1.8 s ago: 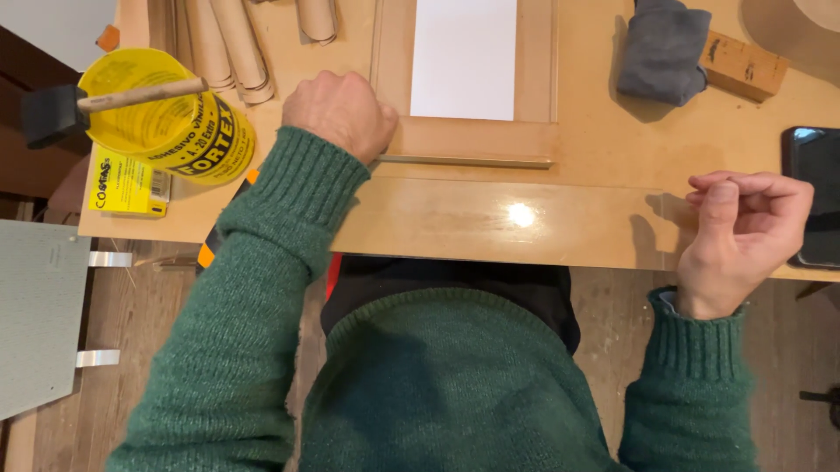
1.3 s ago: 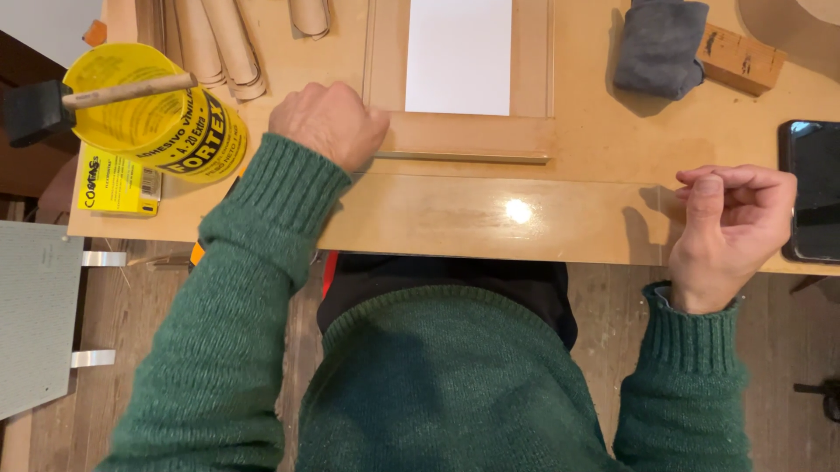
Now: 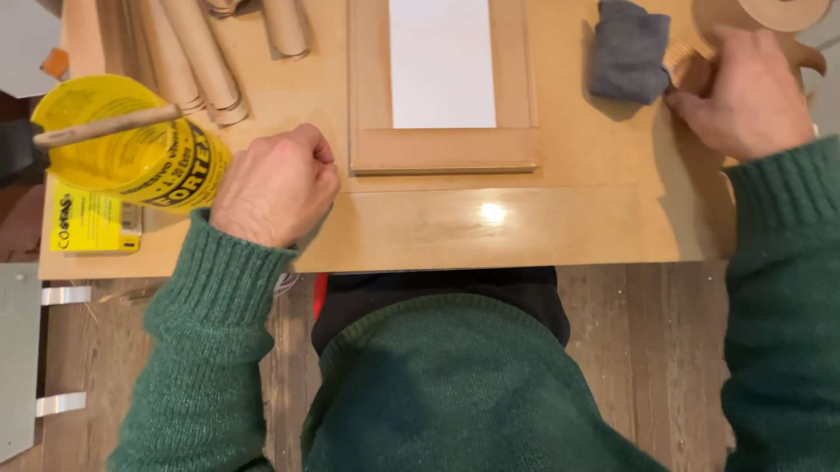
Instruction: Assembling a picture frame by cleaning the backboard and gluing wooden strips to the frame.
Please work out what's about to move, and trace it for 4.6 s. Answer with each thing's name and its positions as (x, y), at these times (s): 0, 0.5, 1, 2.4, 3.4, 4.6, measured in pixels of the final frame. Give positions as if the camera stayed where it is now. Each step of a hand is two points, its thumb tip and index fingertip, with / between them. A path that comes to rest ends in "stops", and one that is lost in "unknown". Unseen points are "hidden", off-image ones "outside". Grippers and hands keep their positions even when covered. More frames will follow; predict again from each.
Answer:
wooden sanding block: (690, 69) (592, 92) (464, 149) (384, 148) (384, 148) (383, 135)
left hand: (323, 163)/(318, 164) (336, 168)/(322, 162) (329, 146)/(316, 134) (346, 126)/(342, 154) (346, 161)/(341, 169) (345, 166)/(349, 168)
right hand: (681, 96)/(709, 54) (591, 119)/(592, 77) (460, 160)/(449, 126) (390, 160)/(374, 127) (389, 160)/(375, 126) (385, 146)/(373, 114)

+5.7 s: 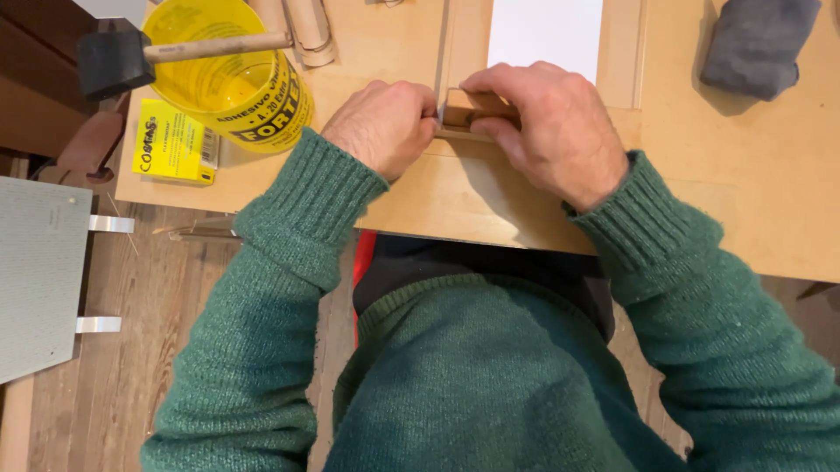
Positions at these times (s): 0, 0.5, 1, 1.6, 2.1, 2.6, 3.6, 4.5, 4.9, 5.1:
wooden sanding block: (480, 109) (576, 122) (509, 111) (601, 125) (610, 126) (614, 130) (610, 127) (612, 116) (615, 112) (614, 106)
left hand: (432, 122)/(430, 124) (431, 120)/(425, 125) (433, 122)/(423, 126) (578, 144)/(590, 64) (587, 135)/(587, 105) (588, 137)/(593, 108) (586, 135)/(586, 108) (587, 126)/(583, 99) (590, 121)/(586, 98) (587, 114)/(587, 90)
right hand: (479, 121)/(474, 82) (568, 134)/(573, 93) (505, 125)/(504, 85) (667, 167)/(694, 103) (639, 172)/(663, 84) (635, 178)/(659, 87) (656, 146)/(662, 88) (667, 132)/(662, 90) stops

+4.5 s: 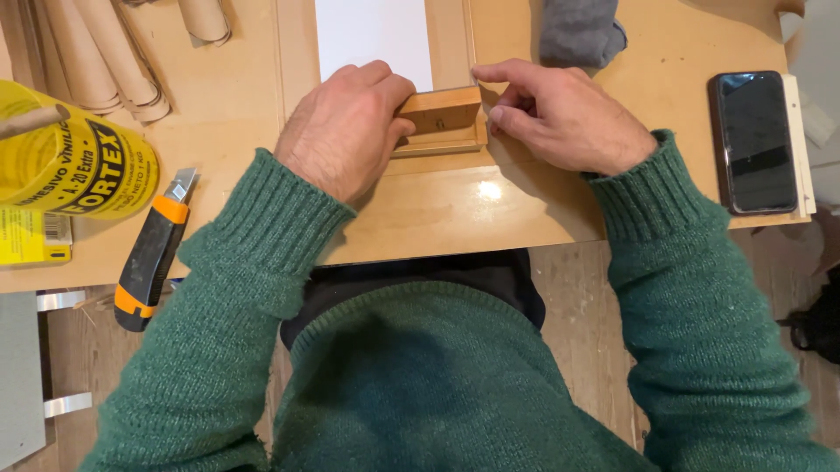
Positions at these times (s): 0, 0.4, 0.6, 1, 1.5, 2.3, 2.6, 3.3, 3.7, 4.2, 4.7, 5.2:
wooden sanding block: (432, 110) (434, 106) (431, 100) (378, 108) (329, 264) (51, 405) (28, 466) outside (184, 355) (342, 168) (299, 141) (642, 75)
left hand: (410, 127)/(399, 101) (411, 121)/(402, 99) (404, 116)/(398, 92) (356, 133)/(341, 101) (320, 286)/(305, 251) (138, 373)/(78, 350) (144, 378)/(65, 373) (158, 382)/(64, 388) (244, 335)/(188, 311) (350, 232)/(331, 167) (216, 94)/(219, 97) (258, 118)/(233, 82)
right hand: (494, 110)/(481, 69) (496, 110)/(480, 69) (494, 111)/(481, 69) (477, 107)/(483, 67) (467, 112)/(493, 35) (199, 390)/(110, 317) (205, 419)/(135, 363) (220, 394)/(176, 327) (290, 357)/(241, 276) (383, 197)/(382, 68) (352, 163)/(325, 104) (635, 109)/(651, 31)

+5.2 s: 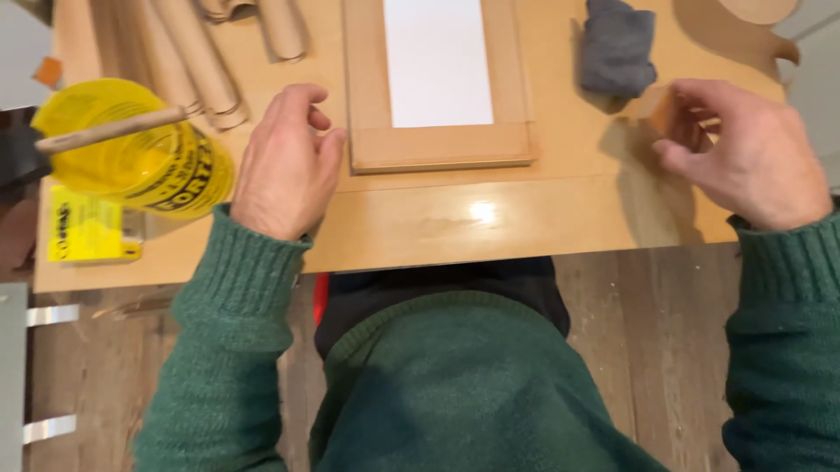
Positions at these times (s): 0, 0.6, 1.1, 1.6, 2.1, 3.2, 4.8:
wooden sanding block: (679, 121) hidden hidden (685, 150) stops
folded dark gray cloth: (617, 49) (617, 53) (609, 62) (455, 106) (336, 109) (344, 150) hidden
left hand: (337, 129)/(319, 96) (336, 130)/(321, 96) outside/(96, 337) (330, 87)/(317, 103) (331, 102)/(333, 131) (342, 94)/(340, 115) (345, 97)/(334, 126)
right hand: (659, 149)/(675, 87) (609, 50)/(651, 8) (595, 76)/(636, 37) (459, 117)/(467, 64) (358, 131)/(358, 83) (391, 143)/(363, 116) unknown

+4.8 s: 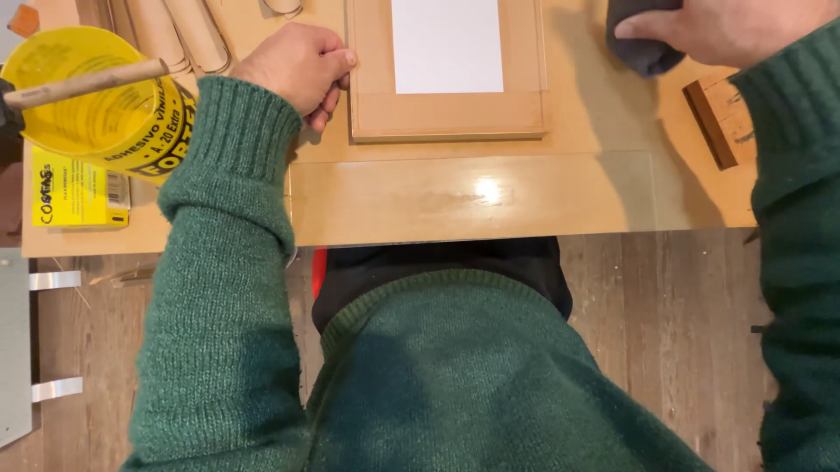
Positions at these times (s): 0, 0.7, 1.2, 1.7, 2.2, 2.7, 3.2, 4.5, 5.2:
left hand: (353, 55)/(341, 87) (355, 56)/(345, 88) (355, 58)/(345, 91) (357, 58)/(346, 91) (355, 60)/(344, 93) (356, 59)/(345, 90) (355, 56)/(345, 89) (353, 60)/(347, 93) (349, 90)/(338, 111)

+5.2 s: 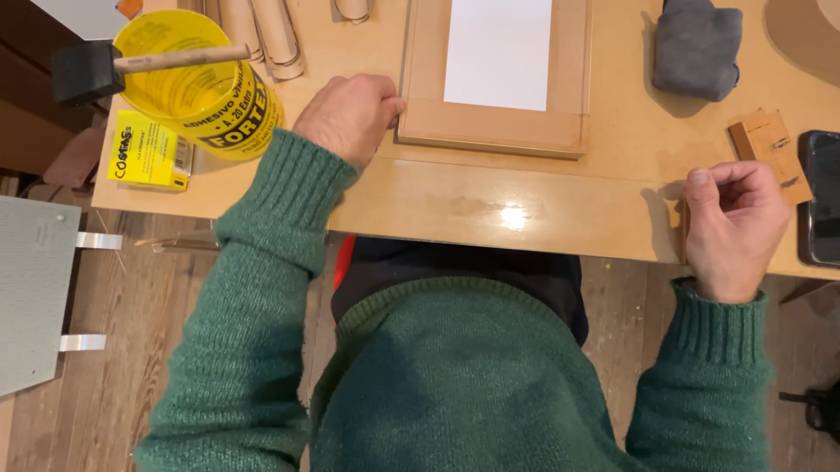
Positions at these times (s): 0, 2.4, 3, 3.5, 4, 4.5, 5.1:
left hand: (402, 102)/(388, 120) (290, 185)/(305, 226) (293, 184)/(311, 225) (325, 193)/(302, 189) (358, 212)/(317, 187) (363, 226)/(323, 203) (370, 174)/(322, 137)

